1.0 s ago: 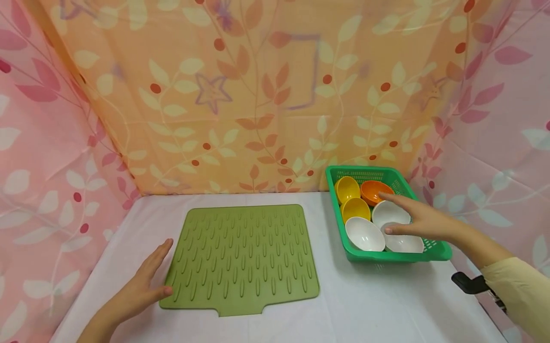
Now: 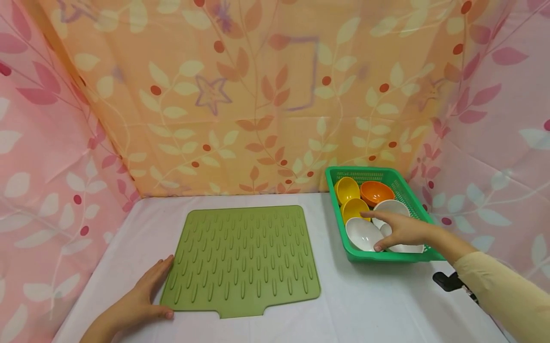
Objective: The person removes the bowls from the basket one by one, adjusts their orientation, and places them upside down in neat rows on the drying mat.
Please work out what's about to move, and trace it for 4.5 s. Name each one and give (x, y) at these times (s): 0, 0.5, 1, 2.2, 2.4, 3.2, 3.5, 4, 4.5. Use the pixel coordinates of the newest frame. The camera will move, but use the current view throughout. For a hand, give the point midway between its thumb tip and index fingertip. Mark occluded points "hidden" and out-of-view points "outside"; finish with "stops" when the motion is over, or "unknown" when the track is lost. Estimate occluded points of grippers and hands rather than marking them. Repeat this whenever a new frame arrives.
white bowl: (363, 234) (363, 234) (365, 234) (374, 218) (373, 216) (334, 232) (316, 244) (299, 256) (296, 259)
left hand: (171, 288) (170, 288) (170, 287) (171, 286) (171, 285) (172, 286) (172, 286) (172, 285) (195, 260)
right hand: (368, 231) (371, 236) (369, 235) (373, 219) (372, 217) (332, 235) (314, 245) (297, 258) (294, 262)

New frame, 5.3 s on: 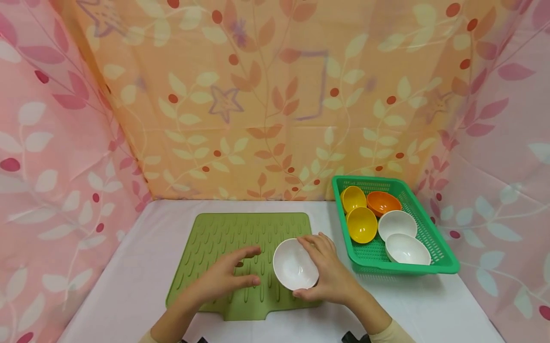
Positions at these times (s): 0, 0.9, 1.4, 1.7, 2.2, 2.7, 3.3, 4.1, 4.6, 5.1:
white bowl: (296, 265) (287, 271) (276, 258) (279, 264) (281, 270) (282, 266) (276, 265) (244, 239) (219, 221) (214, 224)
left hand: (260, 266) (270, 275) (264, 266) (266, 274) (270, 280) (267, 267) (265, 269) (234, 242) (210, 224) (204, 227)
right hand: (294, 268) (287, 275) (293, 258) (290, 265) (287, 271) (288, 267) (286, 268) (253, 241) (227, 222) (220, 224)

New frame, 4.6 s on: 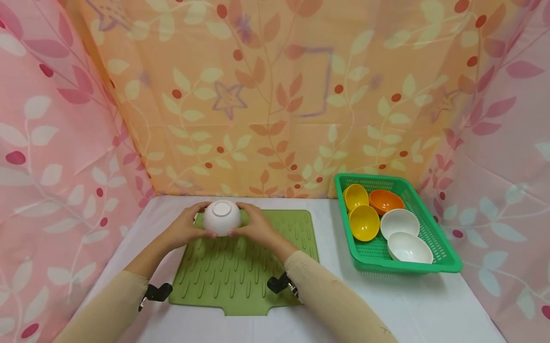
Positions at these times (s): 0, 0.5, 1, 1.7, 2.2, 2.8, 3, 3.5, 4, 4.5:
right hand: (230, 218) (223, 221) (218, 224) (218, 225) (218, 225) (234, 206) (247, 199) (310, 191) (360, 209) (364, 218)

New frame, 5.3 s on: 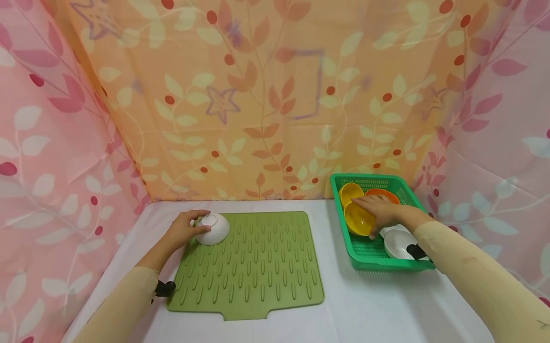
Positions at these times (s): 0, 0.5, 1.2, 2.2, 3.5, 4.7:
yellow bowl: (359, 219) (358, 218) (359, 204) (330, 225) (287, 270) (289, 266)
left hand: (207, 222) (208, 221) (207, 221) (207, 222) (206, 221) (259, 263)
right hand: (360, 220) (360, 220) (361, 205) (328, 226) (287, 273) (288, 268)

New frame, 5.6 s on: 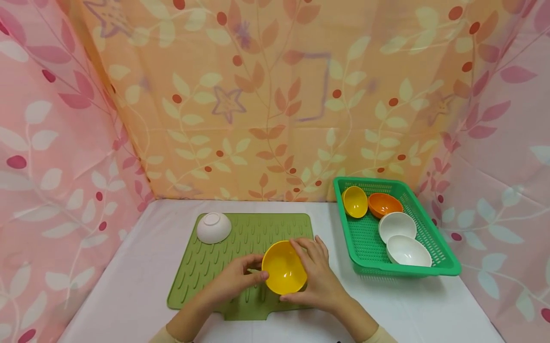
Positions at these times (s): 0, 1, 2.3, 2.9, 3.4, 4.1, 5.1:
yellow bowl: (284, 268) (277, 260) (282, 259) (276, 257) (271, 243) (252, 221) (254, 228)
left hand: (270, 268) (266, 270) (268, 263) (265, 261) (260, 247) (243, 224) (247, 228)
right hand: (284, 272) (289, 259) (289, 258) (286, 260) (281, 245) (259, 223) (261, 229)

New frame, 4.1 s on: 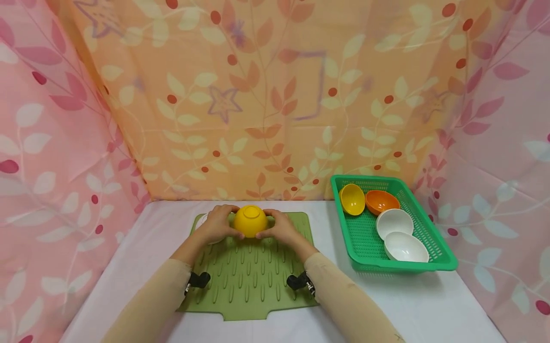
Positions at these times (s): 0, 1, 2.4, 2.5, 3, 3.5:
left hand: (241, 224) (245, 228) (253, 220) stops
right hand: (257, 223) (259, 229) (260, 226) (260, 223) (284, 193) (328, 174)

